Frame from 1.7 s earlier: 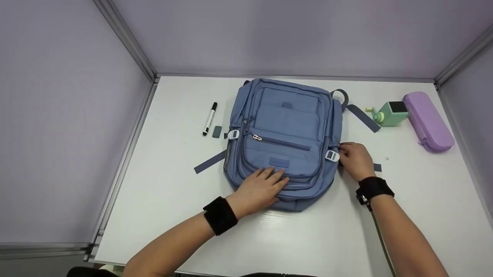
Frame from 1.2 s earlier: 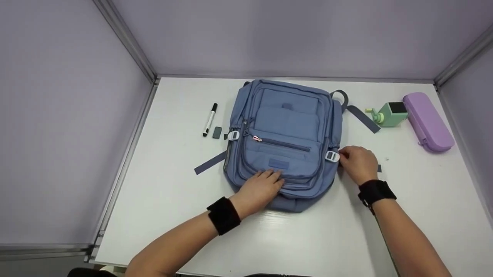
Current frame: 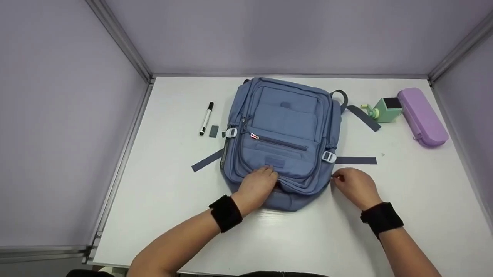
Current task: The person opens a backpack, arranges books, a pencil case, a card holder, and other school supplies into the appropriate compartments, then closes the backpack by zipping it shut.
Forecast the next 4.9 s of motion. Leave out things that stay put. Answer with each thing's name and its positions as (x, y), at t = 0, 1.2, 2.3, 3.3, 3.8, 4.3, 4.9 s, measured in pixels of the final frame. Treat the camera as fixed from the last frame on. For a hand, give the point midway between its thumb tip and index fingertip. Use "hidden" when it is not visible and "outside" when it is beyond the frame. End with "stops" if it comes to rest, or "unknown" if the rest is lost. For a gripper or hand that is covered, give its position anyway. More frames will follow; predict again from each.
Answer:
left hand: (271, 176) (288, 176) (286, 175) (295, 195) (290, 194) (292, 191) (277, 190)
right hand: (334, 178) (337, 177) (305, 192) (295, 198) (301, 183) stops

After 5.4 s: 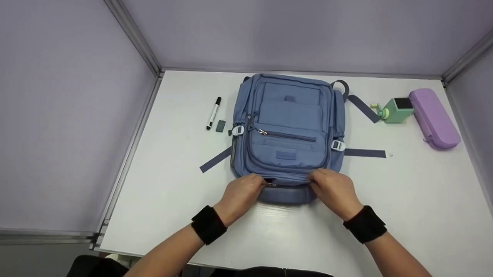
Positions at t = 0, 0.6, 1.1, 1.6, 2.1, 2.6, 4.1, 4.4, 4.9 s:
left hand: (266, 184) (268, 187) (261, 185) (238, 174) (227, 163) (230, 169) (230, 128) stops
right hand: (310, 180) (280, 182) (281, 180) (283, 180) (281, 179) (255, 178) (264, 178) stops

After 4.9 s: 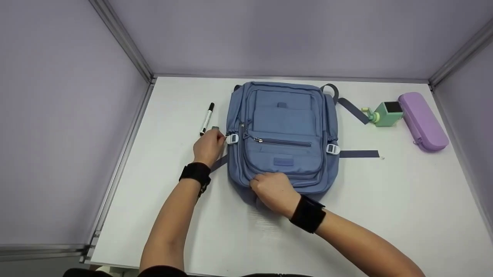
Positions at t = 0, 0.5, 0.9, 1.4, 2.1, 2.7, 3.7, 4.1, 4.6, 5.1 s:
left hand: (225, 137) (225, 138) (224, 138) (237, 130) (242, 123) (240, 123) (237, 133) (237, 139) (236, 142) (239, 142)
right hand: (260, 186) (258, 186) (255, 187) (255, 191) (262, 153) (247, 125) (247, 129) unknown

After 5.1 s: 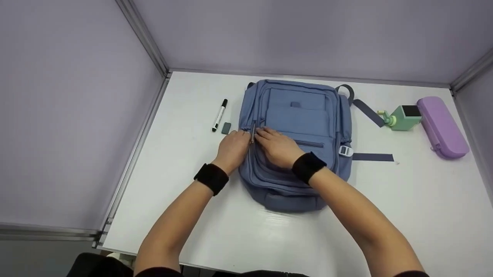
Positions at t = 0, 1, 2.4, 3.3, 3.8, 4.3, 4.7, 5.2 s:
left hand: (250, 139) (249, 157) (252, 168) (252, 163) (251, 162) (273, 178) stops
right hand: (259, 139) (256, 141) (258, 175) (259, 177) (283, 182) stops

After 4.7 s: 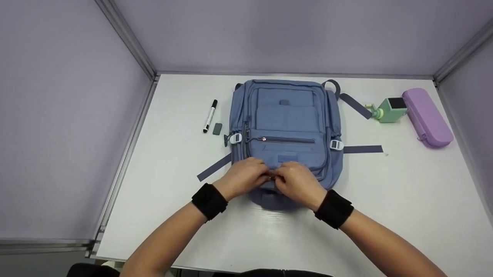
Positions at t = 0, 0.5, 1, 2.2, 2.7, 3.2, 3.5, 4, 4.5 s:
left hand: (270, 176) (269, 176) (268, 177) (301, 178) stops
right hand: (273, 176) (277, 177) (293, 180) (319, 177) (329, 175) (335, 160) (334, 151) (337, 138) (334, 124)

